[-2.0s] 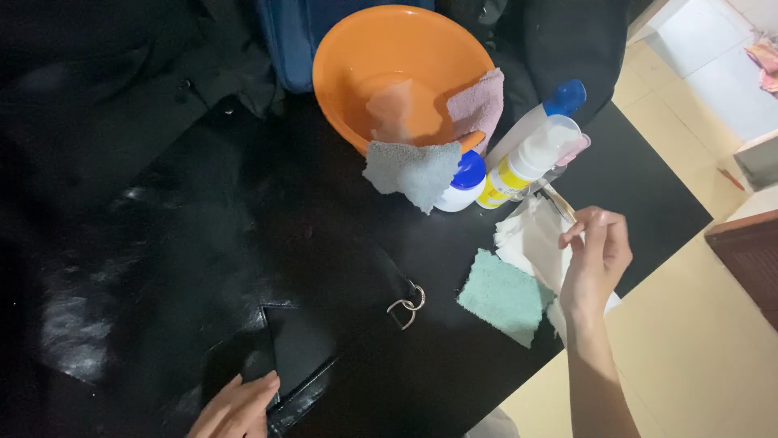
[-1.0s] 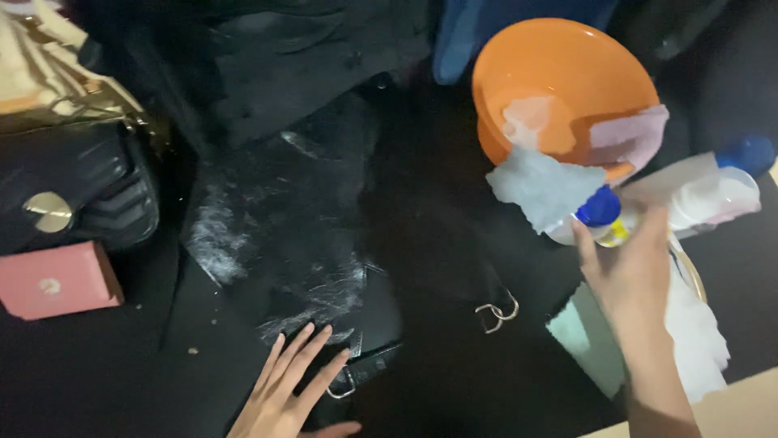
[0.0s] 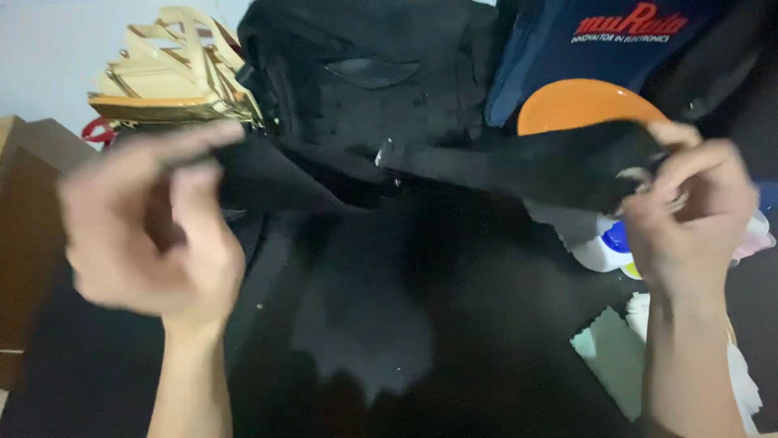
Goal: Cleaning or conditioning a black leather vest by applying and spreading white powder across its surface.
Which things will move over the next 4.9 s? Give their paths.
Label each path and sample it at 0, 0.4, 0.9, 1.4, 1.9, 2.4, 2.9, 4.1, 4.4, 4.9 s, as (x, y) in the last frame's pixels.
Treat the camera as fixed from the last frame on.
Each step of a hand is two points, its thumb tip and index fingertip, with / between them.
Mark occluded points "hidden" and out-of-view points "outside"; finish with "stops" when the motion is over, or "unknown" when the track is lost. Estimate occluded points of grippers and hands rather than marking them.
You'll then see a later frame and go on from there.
black leather vest: (389, 213) (379, 227) (374, 216) (395, 192) (405, 191) (416, 200) (419, 218) (412, 230) (411, 237) (412, 251)
left hand: (194, 162)/(240, 124) (138, 82)/(128, 77) (286, 213)/(268, 169) (321, 211)/(270, 152) (274, 187)/(264, 207) (261, 169)/(272, 193) (303, 186)/(268, 148) (296, 188)/(286, 140) (289, 211)/(280, 163) (301, 228)/(327, 195)
right hand: (625, 190)/(660, 186) (692, 123)/(679, 119) (633, 182)/(683, 99) (535, 129)/(556, 157) (552, 115)/(561, 126) (550, 91)/(568, 66) (543, 108)/(554, 91) (506, 127)/(518, 85) (467, 138)/(481, 85) (446, 158)/(450, 99)

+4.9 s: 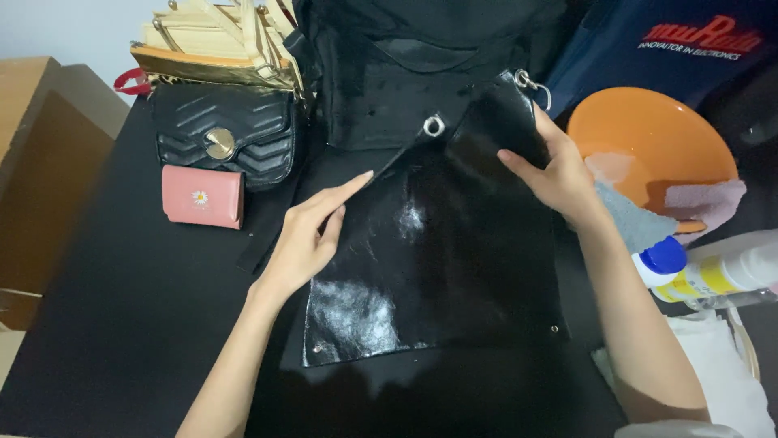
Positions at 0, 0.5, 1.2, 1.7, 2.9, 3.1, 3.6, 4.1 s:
black leather vest: (444, 243) (438, 247) (423, 271) (413, 297) (446, 286) stops
white plastic jar: (648, 268) (648, 268) (648, 268) (717, 239) (532, 263) (470, 248) (446, 265) (443, 261)
blue jar lid: (664, 255) (664, 255) (664, 255) (683, 243) (520, 290) (470, 260) (454, 275) (506, 251)
left hand: (341, 207)/(373, 176) (331, 208)/(343, 162) (333, 225)/(317, 181) (315, 239)/(299, 203) (510, 324)/(486, 252) (457, 286)/(448, 227) (427, 279)/(442, 237) (443, 293)/(420, 224)
right hand: (495, 153)/(511, 91) (491, 160)/(497, 120) (511, 154)/(515, 166) (611, 244)/(606, 240) (499, 308)/(529, 265) (456, 284)/(470, 232) (444, 305)/(454, 248) (482, 273)/(519, 219)

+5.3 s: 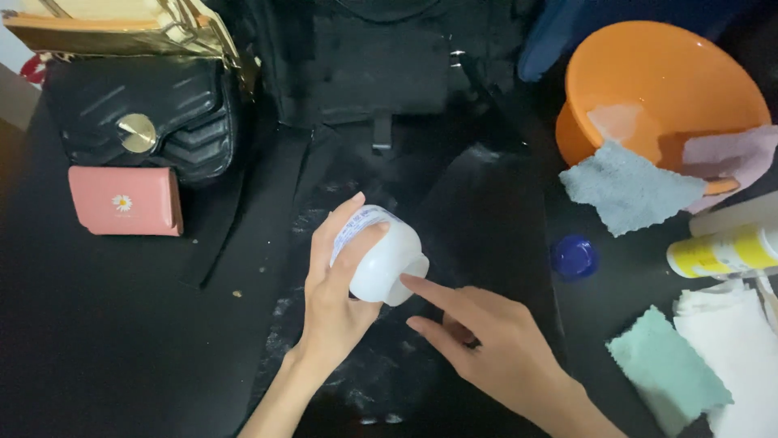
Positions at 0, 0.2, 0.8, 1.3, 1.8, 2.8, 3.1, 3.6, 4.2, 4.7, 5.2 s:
black leather vest: (425, 286) (425, 286) (425, 286) (425, 286) (425, 286) (425, 286) (425, 286) (425, 286) (429, 277) (429, 246) (439, 243)
white plastic jar: (379, 255) (378, 257) (379, 256) (366, 253) (373, 262) (390, 277) (392, 276) (385, 288) (646, 254) stops
blue jar lid: (574, 257) (574, 257) (574, 257) (574, 257) (580, 254) (434, 285) (434, 288) (449, 298) (682, 243) stops
left hand: (407, 278)/(386, 232) (406, 276)/(390, 233) (394, 274)/(389, 231) (381, 269)/(379, 224) (397, 282)/(398, 232) (428, 312)/(412, 240) (428, 317)/(410, 240) (429, 326)/(411, 247) (414, 387)/(439, 318) (450, 330)/(452, 259) (341, 231)/(335, 194)
right hand: (417, 334)/(405, 283) (412, 337)/(404, 288) (412, 333)/(400, 294) (496, 312)/(479, 274) (560, 283)/(605, 244) (445, 318)/(425, 277) (430, 285)/(471, 250) (449, 336)/(483, 268) (671, 265)/(765, 225) (468, 279)/(472, 225) (541, 326)/(532, 281)

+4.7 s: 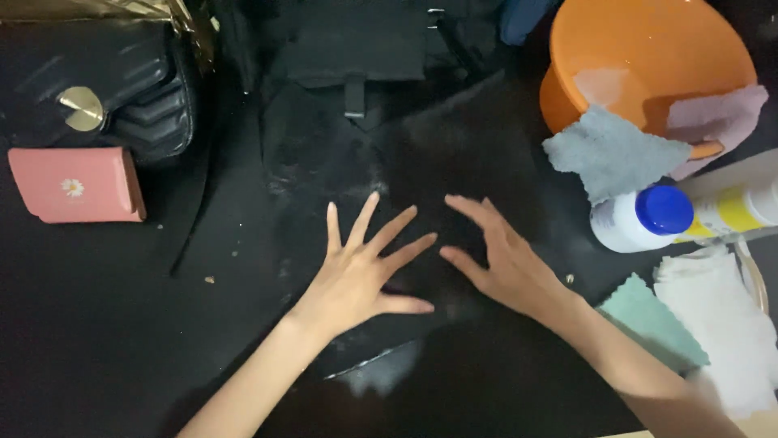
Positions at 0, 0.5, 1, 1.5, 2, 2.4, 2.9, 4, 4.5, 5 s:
black leather vest: (407, 225) (417, 221) (404, 216) (412, 221) (413, 221) (422, 237) (400, 273) (405, 197) (398, 175) (409, 170)
left hand: (432, 309)/(432, 237) (313, 213)/(303, 173) (307, 242)/(272, 209) (299, 243)/(275, 226) (283, 182)/(287, 176) (302, 131)/(298, 100) (300, 165)/(285, 120) (287, 85)/(284, 60) (311, 122)/(275, 53) (341, 298)/(312, 172)
right hand: (449, 258)/(451, 201) (522, 303)/(513, 257) (383, 378)/(380, 349) (359, 409)/(355, 362) (367, 394)/(371, 339) (374, 406)/(379, 336) (479, 94)/(494, 47) (420, 53)/(426, 21) (462, 218)/(469, 178) (465, 254)/(460, 221)

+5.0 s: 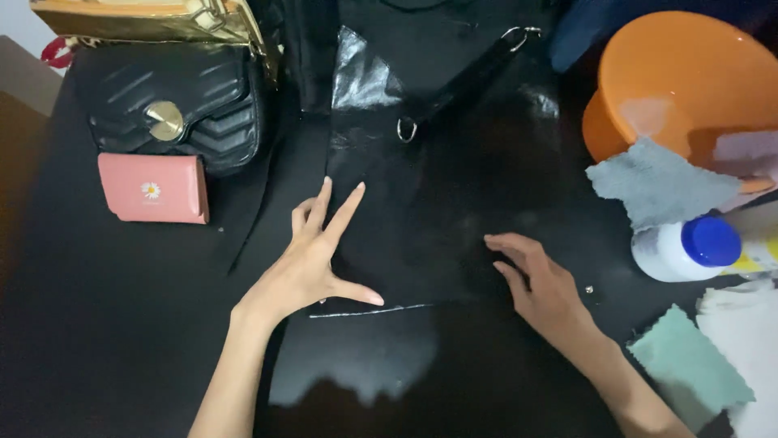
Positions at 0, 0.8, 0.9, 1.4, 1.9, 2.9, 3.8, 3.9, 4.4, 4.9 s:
left hand: (382, 306)/(362, 187) (362, 324)/(349, 191) (365, 319)/(350, 192) (325, 327)/(328, 211) (325, 326)/(331, 215) stops
right hand: (499, 272)/(497, 240) (443, 281)/(450, 241) (451, 272)/(461, 227) (455, 280)/(459, 236) (446, 288)/(445, 262) (362, 337)/(352, 312) (366, 363)/(367, 320) (380, 374)/(381, 324) (373, 402)/(375, 336) (351, 391)/(365, 323)

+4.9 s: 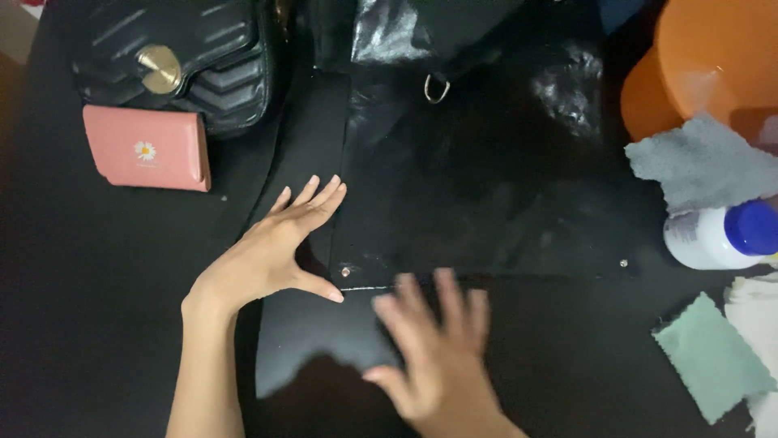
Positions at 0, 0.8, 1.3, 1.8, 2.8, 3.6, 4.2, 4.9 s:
right hand: (367, 372)/(382, 303) (343, 362)/(342, 290) (332, 346)/(318, 279) (329, 358)/(332, 281) (436, 318)/(438, 270) (461, 333)/(496, 269) (531, 311)/(558, 264) (511, 323)/(571, 269)

